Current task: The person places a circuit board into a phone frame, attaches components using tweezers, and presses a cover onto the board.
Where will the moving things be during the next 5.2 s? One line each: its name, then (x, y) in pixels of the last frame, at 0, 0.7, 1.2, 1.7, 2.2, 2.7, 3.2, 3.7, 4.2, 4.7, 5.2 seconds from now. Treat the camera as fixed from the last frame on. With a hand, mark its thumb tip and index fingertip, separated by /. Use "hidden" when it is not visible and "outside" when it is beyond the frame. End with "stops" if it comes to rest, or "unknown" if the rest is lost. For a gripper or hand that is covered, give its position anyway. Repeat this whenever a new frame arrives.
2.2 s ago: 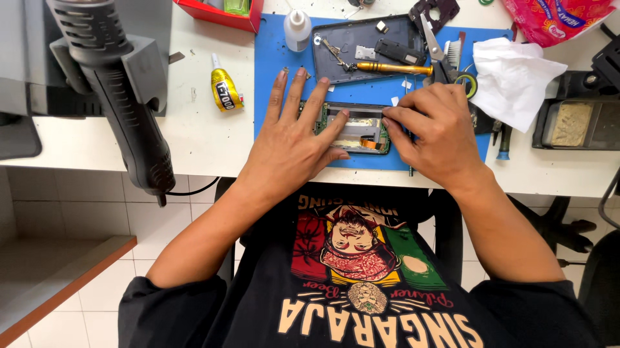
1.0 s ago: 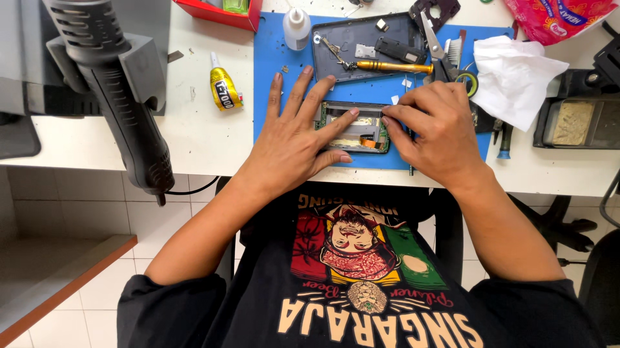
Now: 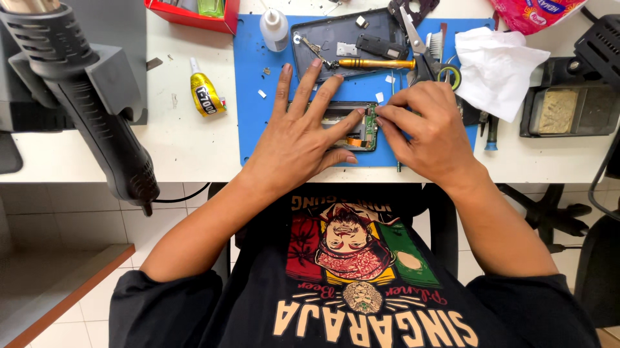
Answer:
left hand: (359, 161)/(364, 109) (358, 160)/(361, 111) (357, 159)/(361, 111) (357, 157)/(359, 110) (359, 152)/(360, 108) (360, 152)/(360, 109) (359, 149)/(359, 110) (343, 141)/(340, 107) (311, 127)/(318, 101) (334, 133)/(334, 110) (335, 118)/(334, 102)
right hand: (378, 114)/(379, 111) (376, 115)/(373, 113) (382, 112)/(373, 115) (380, 118)/(369, 114) (379, 122)/(366, 110) (377, 124)/(369, 113) (370, 125)/(367, 110) (370, 121)/(369, 110) (373, 116)/(369, 106) (406, 71)/(399, 59) (405, 65)/(397, 56)

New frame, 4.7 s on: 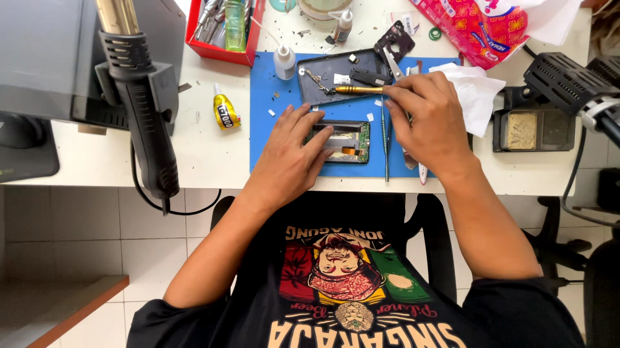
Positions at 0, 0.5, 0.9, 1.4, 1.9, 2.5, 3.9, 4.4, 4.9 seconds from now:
metal tweezers: (386, 141) (386, 141) (386, 141) (386, 141) (386, 141) (394, 135) (402, 154) stops
left hand: (332, 149)/(332, 129) (333, 136)/(332, 122) (336, 133)/(336, 122) (341, 136)/(344, 126) (341, 134)/(345, 123) (346, 134)/(352, 124) (350, 132)/(354, 126) (347, 136)/(354, 127) (346, 135)/(358, 126)
right hand: (390, 99)/(384, 90) (390, 94)/(383, 88) (376, 123)/(372, 120) (372, 129)/(367, 127) (403, 116)/(399, 109) (398, 129)/(386, 124) (379, 139)/(385, 137) stops

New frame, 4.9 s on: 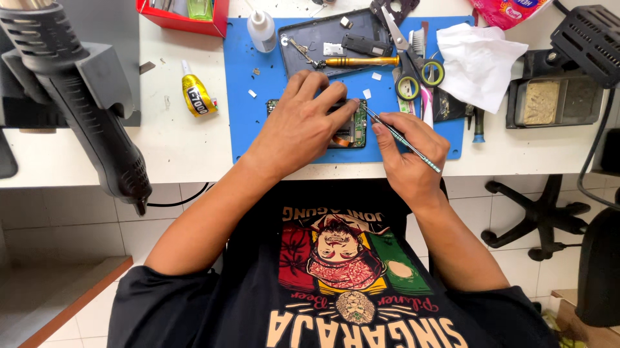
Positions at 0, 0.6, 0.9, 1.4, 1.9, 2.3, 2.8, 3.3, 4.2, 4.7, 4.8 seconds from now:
metal tweezers: (402, 138) (446, 99) (386, 88) (380, 81) (376, 70) (374, 66) (372, 64) (374, 69) (413, 131) (406, 139) (405, 138)
right hand: (376, 123)/(382, 119) (428, 77)/(408, 76) (371, 94)/(374, 99) (370, 100)/(379, 112) (371, 101)/(372, 107) (373, 100)/(373, 107) (373, 100)/(372, 107) (372, 101)/(373, 108) (389, 123)/(402, 119) (382, 130)/(392, 126) (381, 129)/(391, 125)

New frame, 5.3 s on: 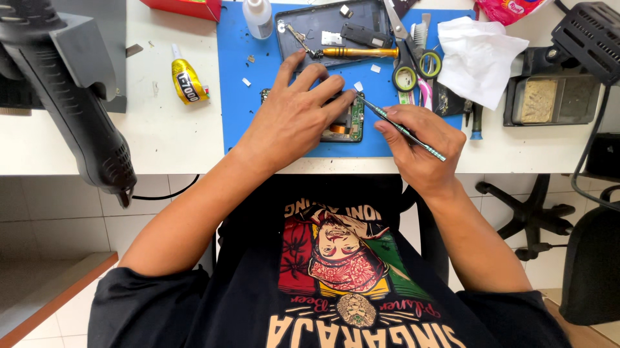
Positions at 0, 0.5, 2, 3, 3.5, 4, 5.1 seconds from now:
metal tweezers: (403, 130) (409, 125) (411, 126) (418, 119) (422, 115) (413, 117) (414, 117)
left hand: (325, 106)/(350, 90) (325, 107)/(349, 91) (325, 106)/(351, 91) (339, 115)/(347, 92) (334, 102)/(349, 90) (332, 106)/(351, 90) (334, 107)/(353, 89)
right hand: (378, 123)/(390, 118) (384, 117)/(391, 112) (384, 116)/(393, 112) (397, 110)/(403, 108) (397, 106)/(406, 101) (387, 107)/(392, 106) (389, 108)/(395, 106)

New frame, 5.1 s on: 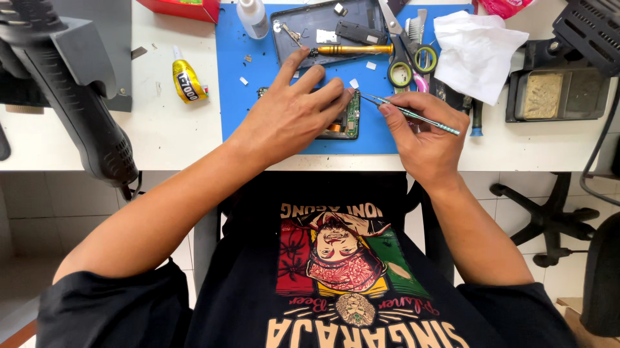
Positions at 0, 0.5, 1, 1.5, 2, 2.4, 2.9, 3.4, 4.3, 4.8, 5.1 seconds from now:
metal tweezers: (410, 113) (416, 111) (414, 111) (443, 99) (387, 97) (380, 94) stops
left hand: (331, 104)/(349, 87) (328, 104)/(351, 88) (321, 100)/(350, 87) (322, 97)/(344, 86) (331, 148)/(338, 88) (338, 137)/(336, 86) (340, 134)/(338, 75) (338, 134)/(339, 71) (335, 126)/(341, 56) stops
right hand: (384, 104)/(391, 102) (389, 102)/(396, 98) (389, 104)/(397, 97) (416, 89)/(401, 81) (370, 96)/(368, 93) (369, 95)/(362, 92) stops

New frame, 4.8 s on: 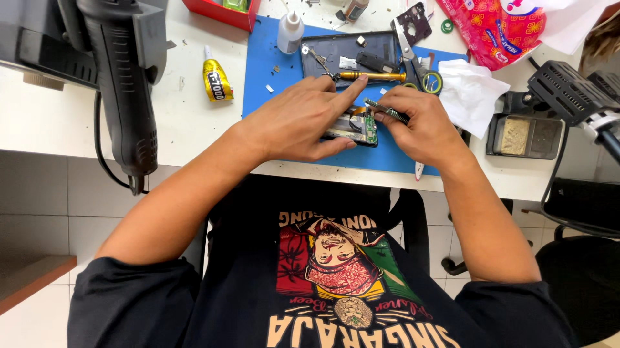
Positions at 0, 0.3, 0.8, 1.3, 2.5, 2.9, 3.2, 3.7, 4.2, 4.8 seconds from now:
metal tweezers: (387, 111) (387, 115) (378, 125) (391, 117) (391, 115) (390, 115) (384, 124) (379, 140) (394, 96) (370, 58)
left hand: (352, 140)/(364, 77) (352, 140)/(363, 76) (350, 142)/(364, 75) (352, 145)/(368, 70) (349, 146)/(367, 69) (343, 152)/(364, 74) (339, 156)/(363, 77) (335, 160)/(361, 75) (330, 161)/(350, 100) (336, 152)/(346, 105)
right hand: (377, 112)/(371, 114) (379, 113)/(370, 115) (384, 119)/(368, 118) (384, 119)/(374, 110) (384, 117)/(374, 111) (384, 117)/(371, 107) (388, 123)/(367, 113) (387, 130)/(370, 118) (394, 103)/(387, 86) (372, 70)/(374, 58)

